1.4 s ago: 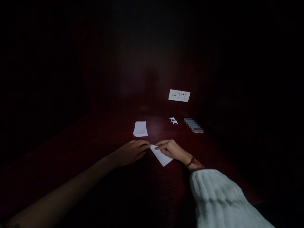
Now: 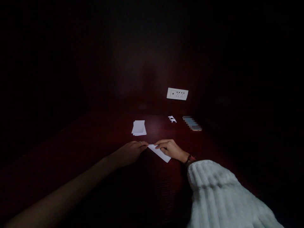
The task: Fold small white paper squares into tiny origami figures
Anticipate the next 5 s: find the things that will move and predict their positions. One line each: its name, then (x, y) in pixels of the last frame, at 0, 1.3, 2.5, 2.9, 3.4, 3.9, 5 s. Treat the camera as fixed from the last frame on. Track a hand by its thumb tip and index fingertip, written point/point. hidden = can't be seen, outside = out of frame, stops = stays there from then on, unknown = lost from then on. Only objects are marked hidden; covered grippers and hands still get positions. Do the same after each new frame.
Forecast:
white folded paper square: (161, 153) (160, 153) (160, 150) (153, 141) (159, 146) (156, 148) (154, 150)
left hand: (142, 151)/(151, 148) (141, 149)/(152, 145) (137, 152)/(150, 145) (143, 151)/(149, 150) (150, 158)/(154, 153) (150, 158)/(155, 151) (149, 153)/(156, 148)
right hand: (162, 148)/(155, 150) (162, 148)/(155, 151) (165, 143)/(163, 146) (163, 140)/(163, 134) (164, 143)/(166, 132) (163, 145)/(159, 143) (167, 152)/(158, 153)

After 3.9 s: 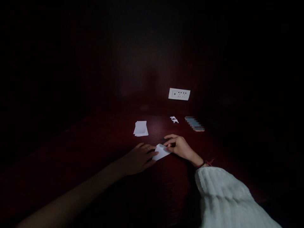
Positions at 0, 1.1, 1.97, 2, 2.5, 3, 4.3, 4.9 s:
white folded paper square: (161, 151) (159, 154) (161, 154) (161, 154) (161, 152) (159, 151) (156, 162) (156, 162)
left hand: (155, 162)/(160, 154) (154, 157)/(161, 151) (155, 157)/(162, 151) (155, 158)/(162, 151) (154, 156)/(162, 150) (152, 155)/(159, 149) (149, 158)/(158, 158) (156, 159)/(157, 155)
right hand: (167, 148)/(163, 146) (172, 156)/(163, 157) (168, 150)/(164, 151) (168, 150)/(164, 151) (169, 149)/(168, 149) (177, 143)/(174, 144) (165, 158)/(164, 155) (164, 157)/(163, 155)

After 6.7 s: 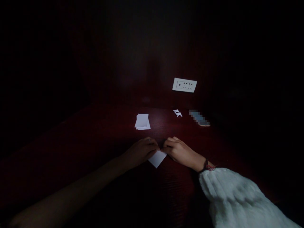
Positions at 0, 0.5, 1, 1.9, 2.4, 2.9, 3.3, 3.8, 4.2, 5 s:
white folded paper square: (157, 158) (157, 158) (158, 159) (158, 158) (157, 157) (157, 157) (157, 156) (158, 158) (157, 154) (161, 142)
left hand: (157, 151)/(160, 151) (156, 153)/(160, 153) (156, 154)/(159, 153) (153, 154)/(166, 152) (152, 153)/(165, 151) (156, 153)/(163, 150) (156, 152)/(163, 150) (157, 154)/(163, 150) (157, 149)/(160, 144) (158, 142)/(161, 142)
right hand: (165, 152)/(164, 154) (169, 153)/(166, 153) (169, 152)/(166, 152) (172, 152)/(171, 156) (176, 150)/(175, 151) (168, 151)/(166, 151) (169, 153)/(168, 152) (167, 149)/(166, 148) (168, 145)/(167, 146) (167, 141)/(164, 142)

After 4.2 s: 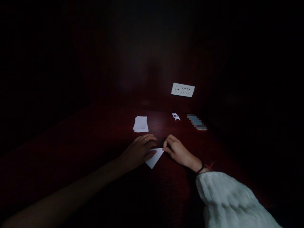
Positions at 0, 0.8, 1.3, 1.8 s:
white folded paper square: (154, 157) (158, 144) (154, 144) (158, 144)
left hand: (154, 151)/(158, 147) (155, 144)/(158, 145) (150, 143)/(152, 145) (154, 144)/(158, 145)
right hand: (165, 148)/(164, 149) (164, 144)/(162, 145) (173, 140)/(172, 141) (164, 143)/(162, 144)

